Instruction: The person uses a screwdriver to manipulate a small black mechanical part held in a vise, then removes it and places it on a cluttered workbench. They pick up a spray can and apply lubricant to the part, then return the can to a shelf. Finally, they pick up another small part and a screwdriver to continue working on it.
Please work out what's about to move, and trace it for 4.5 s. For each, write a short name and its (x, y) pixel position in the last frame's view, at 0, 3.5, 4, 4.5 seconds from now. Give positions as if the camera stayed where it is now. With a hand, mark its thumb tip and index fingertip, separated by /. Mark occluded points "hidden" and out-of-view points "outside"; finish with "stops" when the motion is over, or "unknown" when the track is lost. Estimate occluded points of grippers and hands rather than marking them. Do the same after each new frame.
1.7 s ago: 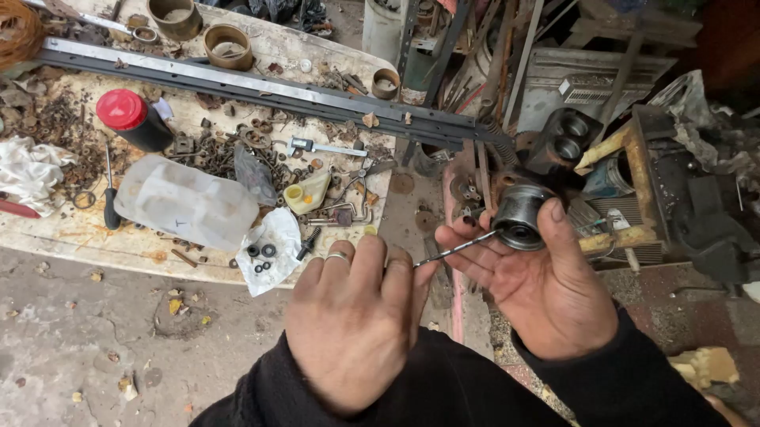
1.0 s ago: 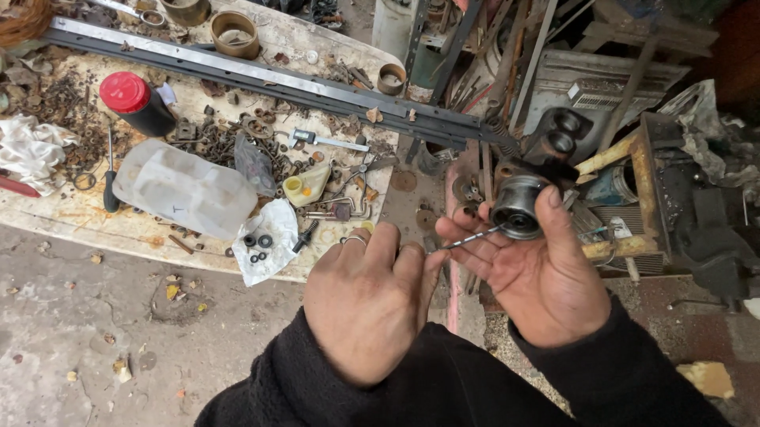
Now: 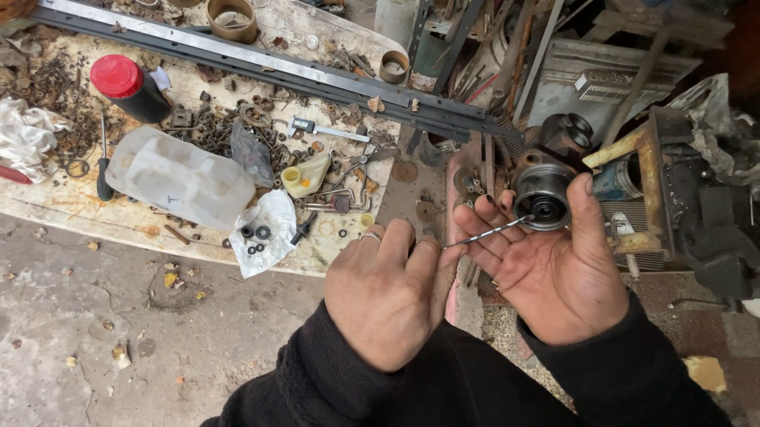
black brake master cylinder body: (553, 170) outside outside outside
right hand: (592, 182)/(507, 203) outside outside outside

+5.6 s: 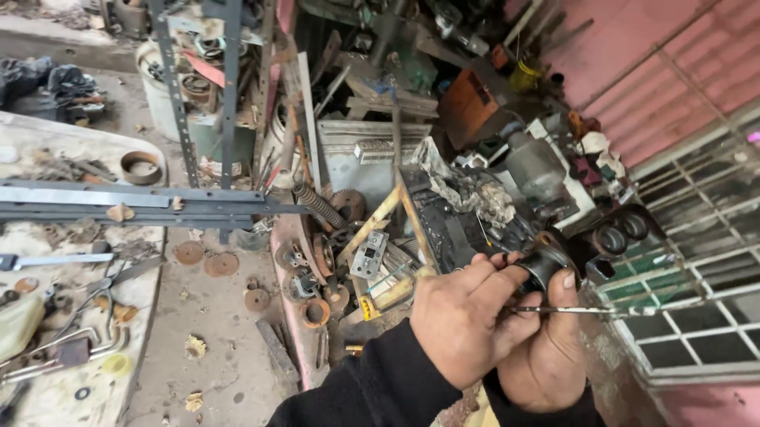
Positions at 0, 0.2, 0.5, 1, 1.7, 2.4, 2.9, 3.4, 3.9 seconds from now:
black brake master cylinder body: (582, 249) (577, 250) (609, 256) (613, 264) (615, 264) (652, 283) (632, 283) (624, 278) (611, 277)
flathead screwdriver with black and orange handle: (534, 310) (520, 319) (491, 340) (501, 356) (515, 357) (525, 360) (551, 297) (552, 300) (544, 300)
left hand: (536, 313)/(523, 277) (523, 319)/(507, 281) (478, 368)/(458, 341) (493, 381)/(479, 386) (514, 375)/(494, 389) (520, 378)/(506, 381) (558, 327)/(544, 294) (555, 331)/(544, 297) (548, 328)/(532, 293)
right hand: (573, 276)/(518, 261) (566, 274)/(509, 257) (627, 289)/(546, 253) (627, 310)/(546, 262) (623, 315)/(549, 265) (642, 322)/(579, 267) (619, 327)/(545, 274) (613, 322)/(543, 270) (603, 319)/(529, 269)

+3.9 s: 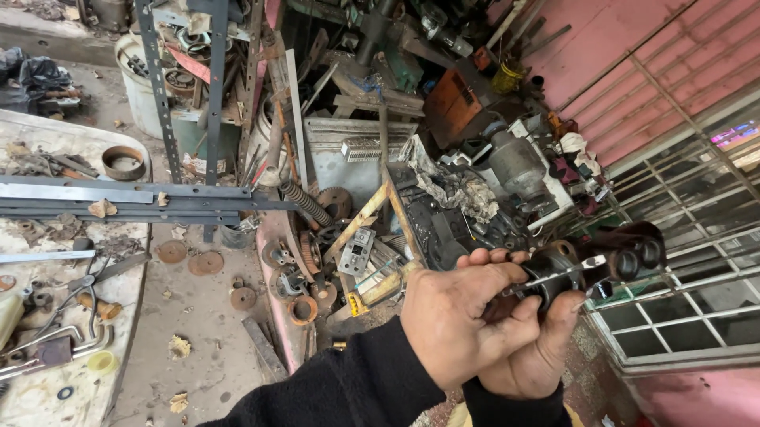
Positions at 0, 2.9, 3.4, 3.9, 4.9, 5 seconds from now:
black brake master cylinder body: (591, 263) (522, 254) (537, 253) (568, 257) (467, 279) (444, 274)
flathead screwdriver with black and orange handle: (531, 285) hidden hidden (461, 289) (382, 359) (358, 366)
right hand: (584, 303)/(515, 258) (501, 262)/(515, 251) (510, 263)/(521, 253) (575, 278)/(540, 260) (447, 312)/(392, 292) (426, 314)/(370, 294)

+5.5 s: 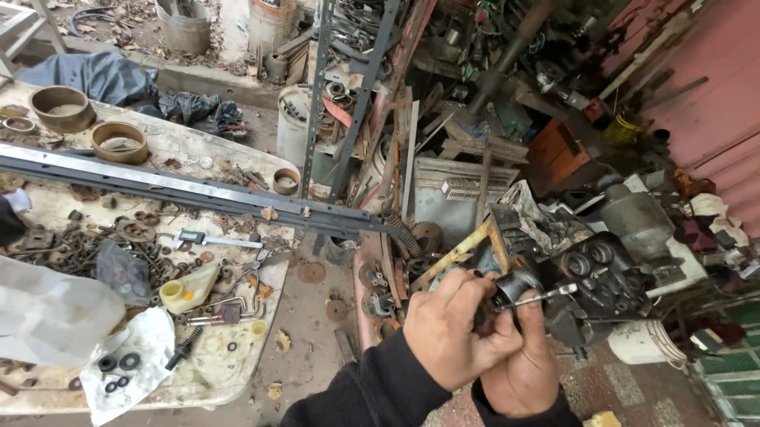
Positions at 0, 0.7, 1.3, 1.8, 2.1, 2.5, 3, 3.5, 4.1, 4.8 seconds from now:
black brake master cylinder body: (556, 273) (501, 260) (474, 260) (461, 266) (484, 285) (482, 297) (477, 300) (487, 296) (488, 300) (519, 311)
flathead screwdriver with black and orange handle: (513, 304) (422, 307) (314, 344) (280, 352) (295, 363) (315, 374) (321, 373) (333, 371) (337, 374) (287, 376)
small black piston with seals: hidden (428, 295) (365, 319) (356, 343) (373, 360) (394, 372) (402, 378) (389, 377) (378, 378) (366, 375)
left hand: (505, 319)/(489, 285) (434, 318)/(420, 281) (361, 339)/(348, 313) (340, 366)/(335, 342) (356, 383)/(362, 359) (371, 391)/(382, 371) (374, 397)/(391, 376) (367, 381)/(399, 367) (361, 373)/(392, 370) (342, 391)/(353, 365)
right hand: (534, 298)/(502, 283) (479, 287)/(456, 269) (463, 279)/(421, 268) (453, 291)/(405, 282) (482, 311)/(426, 298) (502, 317)/(433, 310) (507, 312)/(436, 308) (498, 322)/(432, 315) (488, 331)/(422, 323) (506, 364)/(445, 333)

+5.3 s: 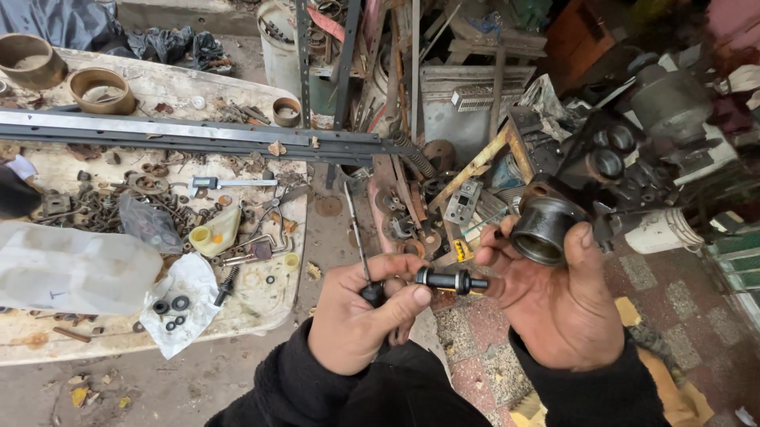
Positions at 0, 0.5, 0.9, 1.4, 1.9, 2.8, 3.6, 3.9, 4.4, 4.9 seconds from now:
black brake master cylinder body: (576, 192) (569, 194) (560, 200) (534, 195) (528, 172) (513, 164) (506, 163) stops
flathead screwdriver with black and orange handle: (368, 278) (371, 281) (387, 305) (402, 297) (491, 273) (494, 245) (489, 250) (485, 253) (484, 250) (490, 263)
small black piston with seals: (446, 281) (442, 284) (440, 303) (463, 301) (484, 254) hidden hidden hidden hidden hidden
left hand: (422, 293)/(423, 269) (417, 292)/(425, 273) (419, 308)/(439, 296) (452, 303)/(455, 299) (487, 280)/(494, 243) (479, 272)/(484, 208) (473, 273)/(478, 221) (469, 280)/(474, 231) (472, 275)/(474, 248) (473, 271)/(480, 251)
right hand: (590, 233)/(514, 228) (581, 232)/(509, 227) (536, 242)/(483, 225) (496, 225)/(456, 215) (485, 201)/(455, 193) (471, 192)/(452, 191) (467, 190)/(446, 190) (467, 190)/(447, 189) (468, 190)/(446, 190) (467, 191)/(443, 195)

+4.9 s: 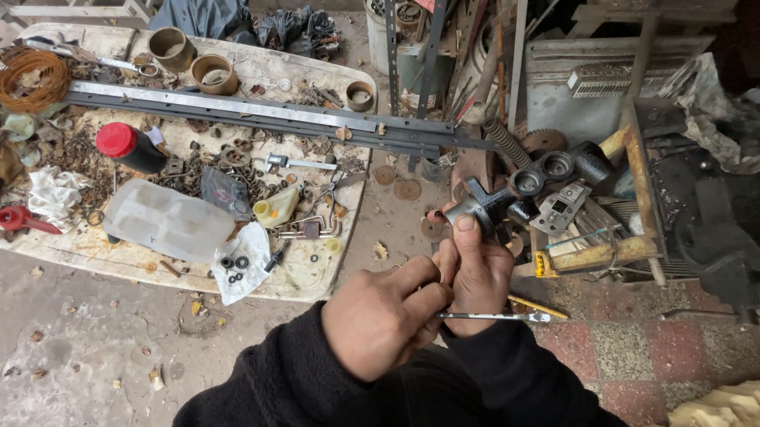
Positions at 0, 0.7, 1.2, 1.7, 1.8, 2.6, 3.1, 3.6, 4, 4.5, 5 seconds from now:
black brake master cylinder body: (522, 190) (521, 185) (525, 182) (527, 179) (527, 177) (517, 178) (491, 219) (403, 271) (376, 291) (314, 316) (384, 317)
flathead screwdriver with black and orange handle: (454, 316) (395, 288) (408, 293) (435, 300) (433, 300) (400, 309) (258, 292) (252, 288) (221, 312) (190, 417) (260, 327)
small black piston with seals: hidden (442, 291) (450, 289) (457, 284) (456, 284) (437, 287) (273, 290) (260, 289) (233, 310) (212, 399) (271, 315)
left hand: (433, 320)/(443, 299) (427, 307)/(428, 299) (436, 303)/(441, 285) (443, 308)/(451, 279) (443, 308)/(452, 278) (412, 311)/(419, 291) (276, 292)/(276, 287) (260, 291)/(261, 287) (231, 314)/(231, 309) (204, 411)/(204, 401) (265, 323)/(264, 318)
right hand: (467, 219)/(445, 218) (471, 212)/(449, 213) (477, 208)/(451, 202) (480, 204)/(450, 212) (478, 204)/(448, 212) (486, 208)/(462, 201) (467, 263)/(447, 259) (366, 321)/(362, 307) (323, 328)/(338, 304) (275, 331)/(290, 304) (340, 350)/(355, 327)

